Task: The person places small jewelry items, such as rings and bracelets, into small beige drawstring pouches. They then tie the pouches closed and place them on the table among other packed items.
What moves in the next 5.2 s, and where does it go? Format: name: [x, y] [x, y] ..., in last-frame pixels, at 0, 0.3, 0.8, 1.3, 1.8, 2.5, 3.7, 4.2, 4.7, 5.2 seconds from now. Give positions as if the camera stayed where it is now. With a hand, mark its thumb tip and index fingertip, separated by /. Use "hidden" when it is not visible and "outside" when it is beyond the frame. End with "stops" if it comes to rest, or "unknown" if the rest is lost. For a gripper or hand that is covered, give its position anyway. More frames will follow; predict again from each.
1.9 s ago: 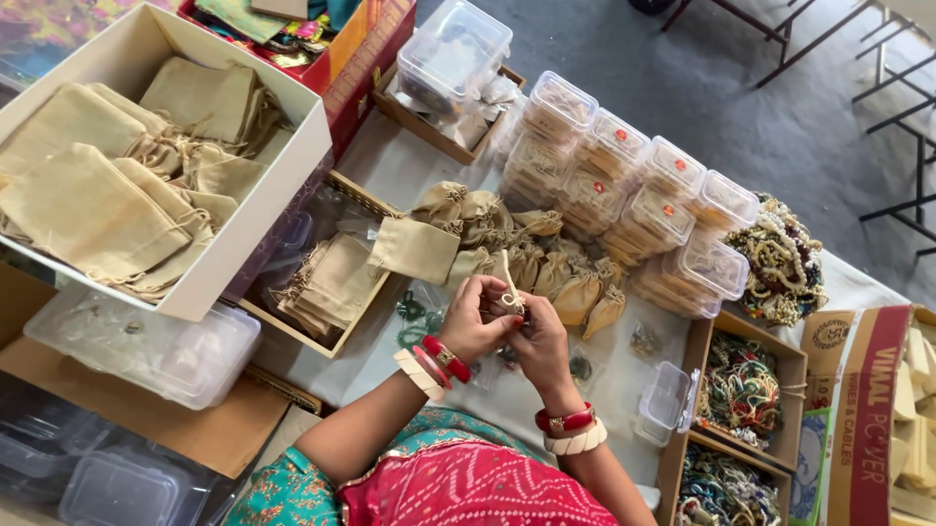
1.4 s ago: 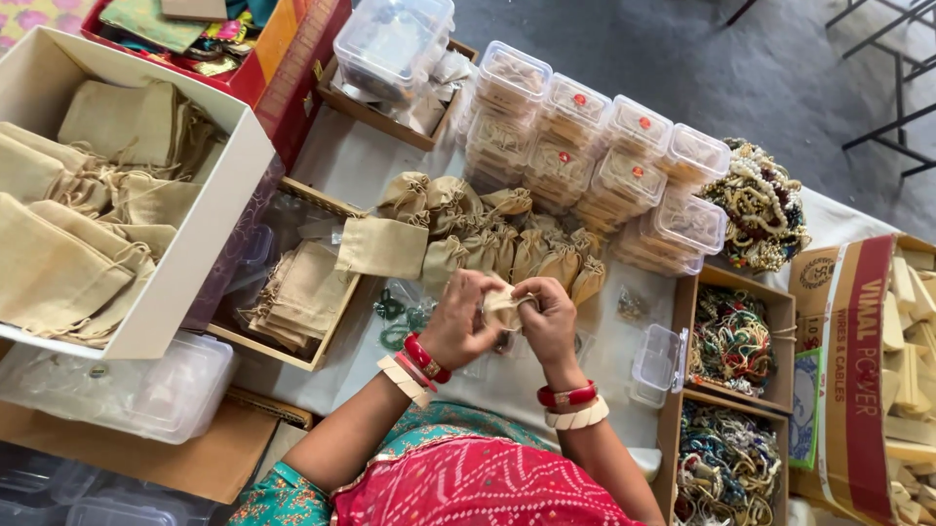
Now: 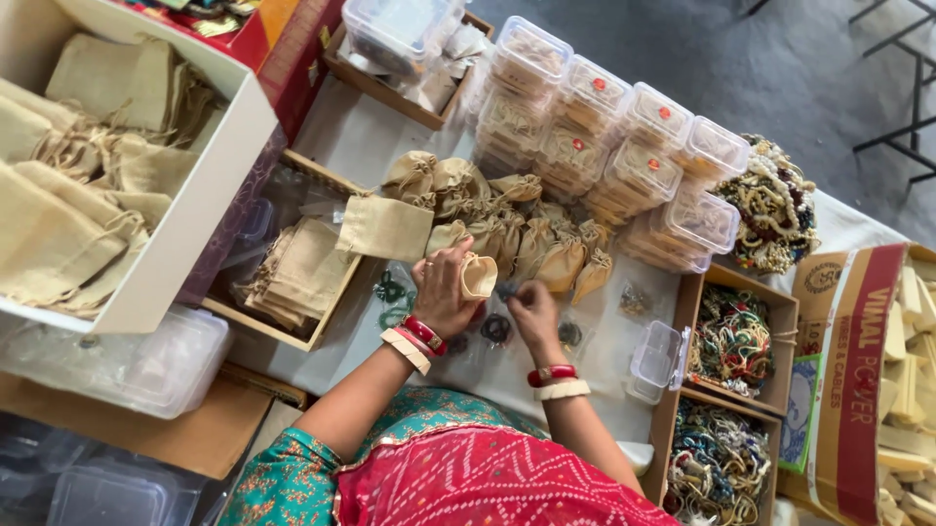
beige drawstring pouch: [475, 276] [489, 277] [493, 291] [509, 305] [515, 301] [502, 262] [567, 185] [561, 205] stops
beige drawstring pouch: [386, 228] [386, 228] [386, 228] [386, 228] [386, 228] [386, 228] [388, 227] [389, 228] [473, 270] [504, 291]
blue jewelry in clear packet: [507, 291] [521, 270] hidden hidden hidden hidden hidden hidden hidden hidden
left hand: [482, 296]/[466, 240] [494, 296]/[484, 241] [498, 294]/[488, 250] [513, 318]/[516, 287] [504, 288]/[515, 279] [448, 239]/[458, 246] [360, 224]/[343, 217] [361, 225]/[349, 219] [474, 265]/[467, 260] [491, 291]/[489, 285]
right hand: [510, 299]/[520, 292] [523, 282]/[540, 266] [494, 313]/[493, 283] [528, 307]/[520, 288] [546, 294]/[543, 285] [527, 324]/[548, 280] [581, 196]/[572, 189] [550, 235]/[554, 227] [478, 287]/[478, 280] [522, 299]/[516, 285]

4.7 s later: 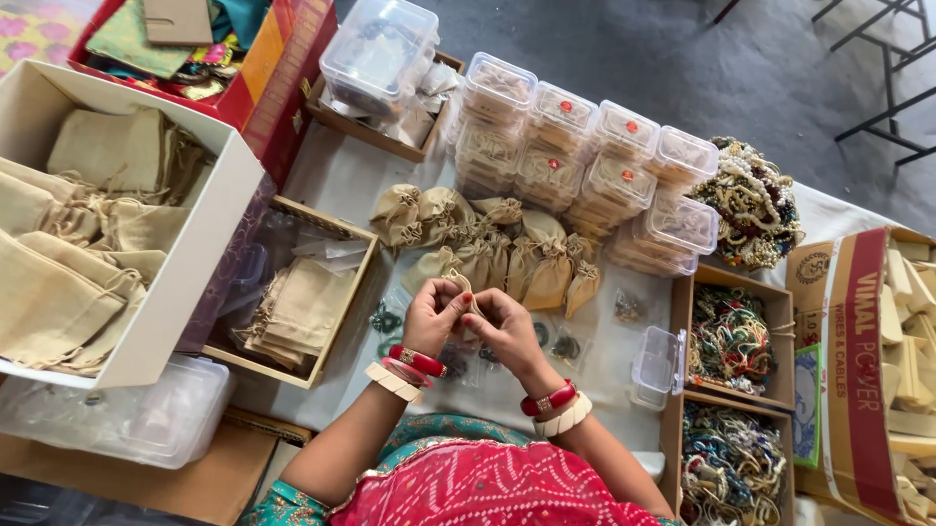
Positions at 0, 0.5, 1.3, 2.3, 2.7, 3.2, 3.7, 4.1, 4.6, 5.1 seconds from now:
beige drawstring pouch: [461, 300] [493, 317] [486, 324] [496, 344] [506, 335] [513, 338] [493, 309] [490, 333] [437, 167] [429, 176]
dark beaded jewelry in clear packet: [566, 348] [566, 348] [564, 348] [508, 334] hidden hidden hidden hidden hidden hidden
left hand: [463, 294]/[457, 290] [481, 318]/[479, 312] [496, 343]/[480, 293] [501, 357]/[503, 316] [513, 368]/[506, 307] [489, 320]/[498, 318] [431, 295]/[436, 296] [497, 342]/[501, 312] [445, 183]/[453, 158] [389, 179]/[401, 152]
right hand: [468, 315]/[468, 308] [513, 322]/[506, 310] [569, 349]/[580, 335] [502, 342]/[508, 307] [517, 338]/[513, 293] [527, 339]/[542, 295] [545, 335]/[540, 333] [522, 335]/[512, 329] [551, 327]/[550, 312] [554, 331]/[554, 318]

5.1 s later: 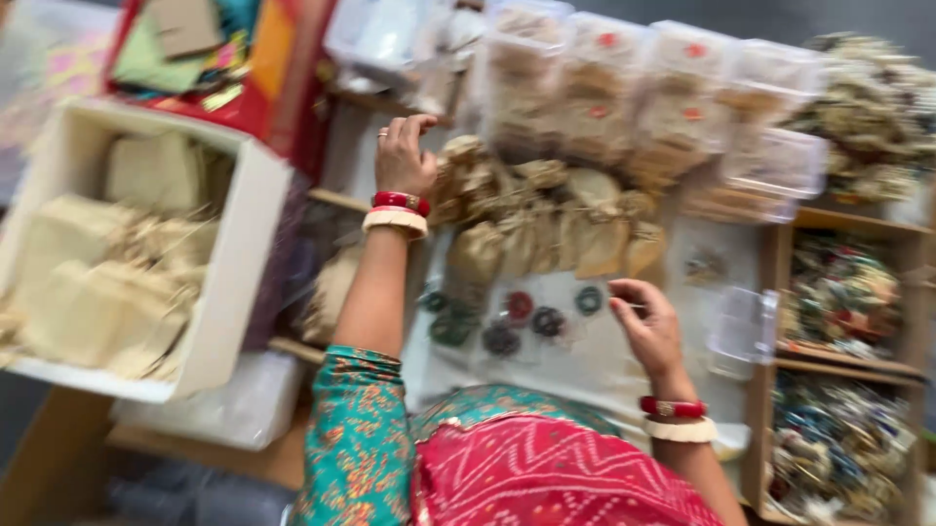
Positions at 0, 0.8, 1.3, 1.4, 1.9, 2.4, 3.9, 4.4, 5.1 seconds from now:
beige drawstring pouch: hidden [361, 277] [360, 271] [361, 271] [426, 254] [520, 282] [526, 305] [529, 310] [543, 325]
teal bracelet in clear packet: [588, 300] [588, 300] [588, 300] [588, 300] [588, 300] [588, 300] [592, 288] [538, 307] hidden
left hand: [425, 156]/[432, 126] [356, 276]/[341, 254] [350, 321]/[358, 292] [346, 323]/[357, 291] [420, 244]/[419, 243] [533, 311]/[528, 305] [533, 315]/[527, 280] [534, 315]/[532, 278] [541, 318]/[540, 302]
right hand: [615, 300]/[615, 285] [580, 304]/[579, 290] [562, 301]/[561, 289] [559, 303]/[558, 290] [546, 307]/[540, 293] [539, 314]/[538, 290] [590, 298]/[603, 292] [529, 321]/[540, 303] [558, 324]/[559, 301]

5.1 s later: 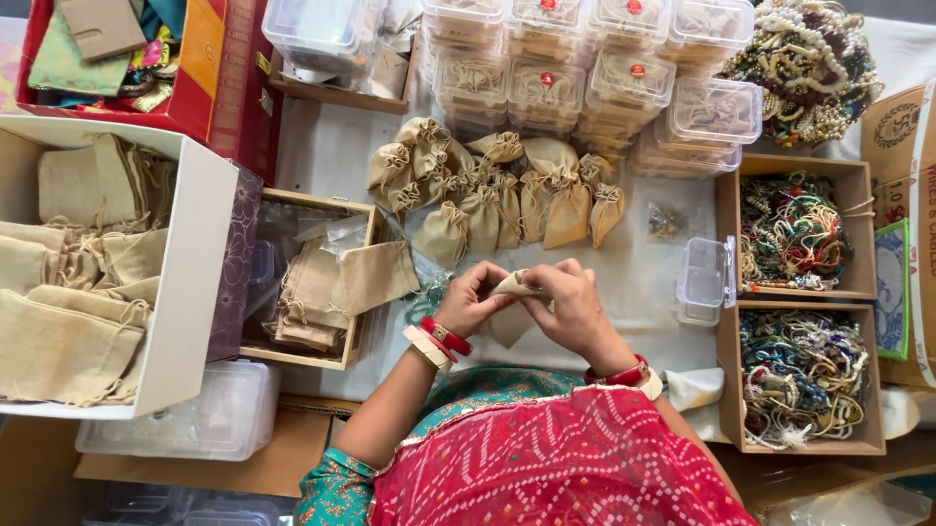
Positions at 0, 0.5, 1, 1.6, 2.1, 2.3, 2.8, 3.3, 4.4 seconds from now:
beige drawstring pouch: [513, 304] [513, 301] [511, 309] [494, 271] [501, 258] [476, 207] [479, 126] [481, 139] [481, 139]
beige drawstring pouch: [376, 275] [376, 275] [376, 275] [376, 275] [376, 275] [376, 275] [376, 275] [376, 275] [515, 263]
left hand: [511, 298]/[509, 281] [510, 288]/[511, 277] [510, 285]/[513, 280] [410, 237]/[416, 226] [506, 294]/[507, 260] [478, 227]/[478, 197] [492, 163]/[487, 129] [396, 197]/[374, 174] [523, 278]/[511, 262]
right hand: [528, 302]/[525, 279] [525, 303]/[520, 294] [519, 329]/[515, 308] [565, 293]/[551, 288] [540, 285]/[528, 291] [568, 274]/[557, 259] [581, 271]/[571, 260] [571, 268]/[563, 259] [517, 304]/[519, 282]

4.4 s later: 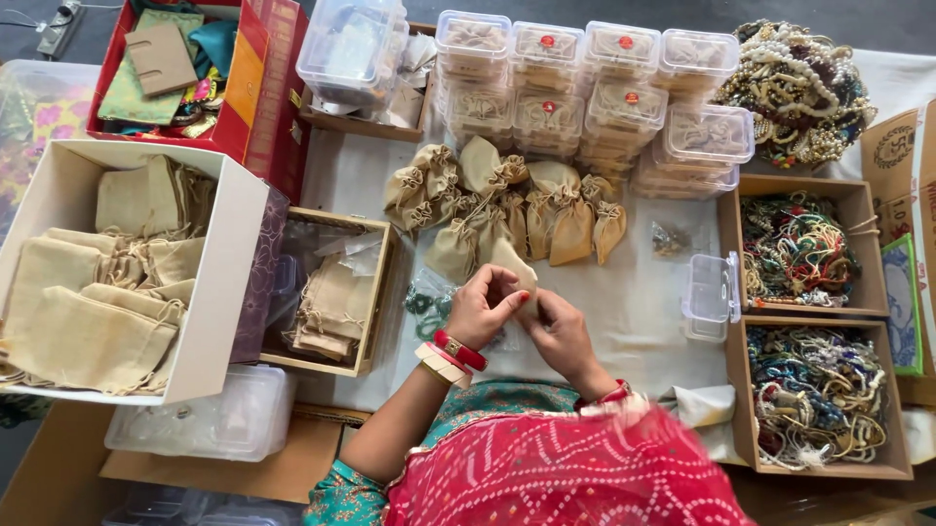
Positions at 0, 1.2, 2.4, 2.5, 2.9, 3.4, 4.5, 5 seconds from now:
beige drawstring pouch: [513, 278] [515, 281] [499, 286] [500, 287] [507, 290] [510, 300] [520, 321] [521, 312]
black bracelet in clear packet: [526, 316] [526, 316] [529, 313] [530, 314] [544, 286] [524, 301] hidden hidden
left hand: [522, 294]/[512, 280] [526, 289]/[516, 293] [511, 297]/[494, 261] [511, 298]/[494, 262] [515, 306]/[501, 266] [525, 312]/[513, 266] [524, 294]/[528, 298] [497, 277]/[501, 283]
right hand: [518, 320]/[520, 300] [535, 307]/[531, 286] [536, 327]/[546, 304] [535, 328]/[545, 298] [550, 296]/[558, 282] [541, 299]/[539, 287] [537, 336]/[528, 321] [550, 306]/[548, 290]

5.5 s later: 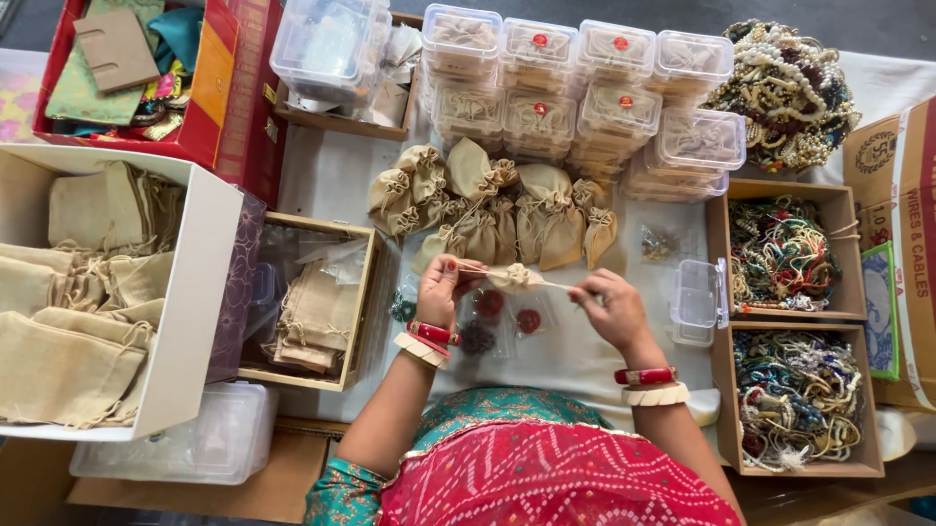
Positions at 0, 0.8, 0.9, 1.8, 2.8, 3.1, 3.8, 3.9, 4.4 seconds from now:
beige drawstring pouch: [513, 278] [514, 208] [513, 207] [515, 237] stops
beige drawstring pouch: hidden [308, 303] [308, 303] hidden [311, 289] [426, 293] [504, 312] [503, 315] [511, 310]
left hand: [451, 259]/[462, 266] [375, 250]/[367, 246] [360, 253]/[352, 249] [325, 277]/[310, 265] [312, 274]/[296, 283] [418, 263]/[406, 262] [508, 289]/[506, 279] [505, 290]/[506, 281] [522, 355]/[509, 281]
right hand: [575, 291]/[578, 294] [513, 225]/[526, 179] [520, 220]/[535, 175] [532, 281]/[530, 276] [539, 289]/[536, 284] [473, 343]/[473, 314] [521, 297]/[512, 282] [515, 301]/[510, 284] [534, 292]/[526, 286]

